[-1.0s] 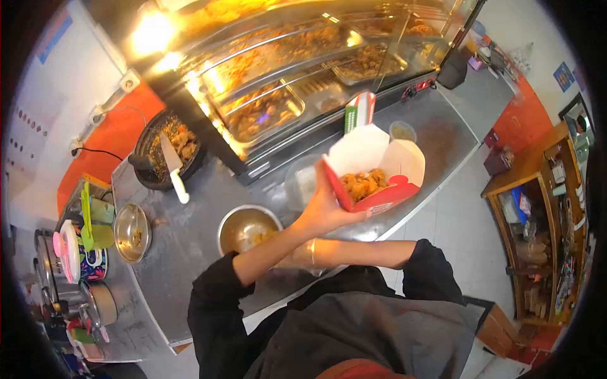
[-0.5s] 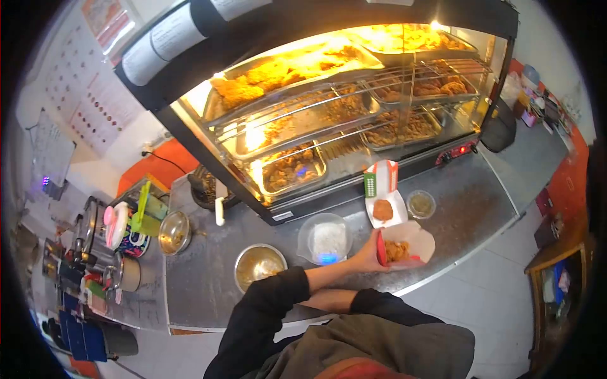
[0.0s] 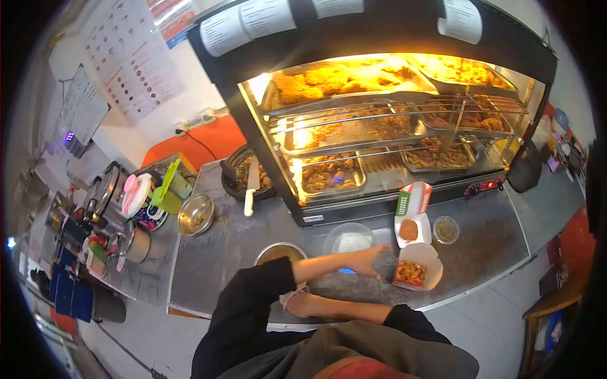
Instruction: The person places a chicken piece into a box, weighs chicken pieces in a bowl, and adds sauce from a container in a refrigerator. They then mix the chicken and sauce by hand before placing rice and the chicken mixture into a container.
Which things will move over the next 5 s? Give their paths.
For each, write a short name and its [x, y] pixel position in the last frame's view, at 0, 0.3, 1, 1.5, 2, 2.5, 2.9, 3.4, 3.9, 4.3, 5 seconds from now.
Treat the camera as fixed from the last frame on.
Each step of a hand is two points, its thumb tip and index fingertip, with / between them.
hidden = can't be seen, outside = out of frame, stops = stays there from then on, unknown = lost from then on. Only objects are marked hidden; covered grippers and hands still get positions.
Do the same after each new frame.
red takeout box of chicken: [416, 269] [416, 269] [416, 269] [448, 272] [506, 216] stops
white, green and orange clamshell box with patty: [412, 216] [412, 216] [412, 216] [412, 216] [412, 216] [418, 217] [457, 214] stops
small clear sauce cup: [445, 229] [445, 229] [445, 229] [445, 229] [445, 229] [453, 227] [481, 210] stops
left hand: [376, 278]/[388, 241] [295, 159]/[291, 126] [367, 257]/[372, 237] [427, 274]/[429, 258] [396, 240]/[392, 231] [405, 244]/[403, 232] [446, 234]/[438, 226] [387, 229]/[382, 217] [155, 206]/[150, 199] [127, 134]/[120, 134] [261, 0]/outside
right hand: [293, 308]/[287, 303] [285, 300]/[278, 293] [358, 301]/[377, 286] [429, 293]/[442, 274] [491, 226]/[514, 225] [442, 236]/[460, 217] [471, 215]/[491, 208] [436, 246]/[440, 236] outside/[264, 368] [300, 349]/[287, 355] [334, 251]/[325, 257]

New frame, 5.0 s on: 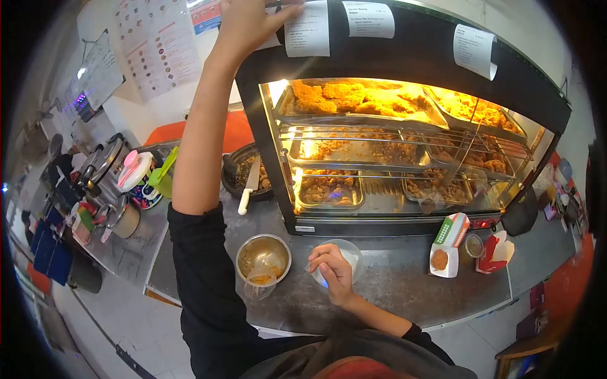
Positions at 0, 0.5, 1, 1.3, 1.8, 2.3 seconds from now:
white order receipt: [307, 28] [318, 20] stops
left hand: [299, 5]/outside outside [246, 22]/[241, 13] [250, 44]/[243, 13] [254, 54]/[248, 10] [255, 52]/[245, 7]
right hand: [322, 265]/[312, 270] [309, 263]/[304, 269] [293, 256]/[288, 263] [284, 255]/[281, 261] [288, 253]/[284, 259] [286, 261]/[282, 269]

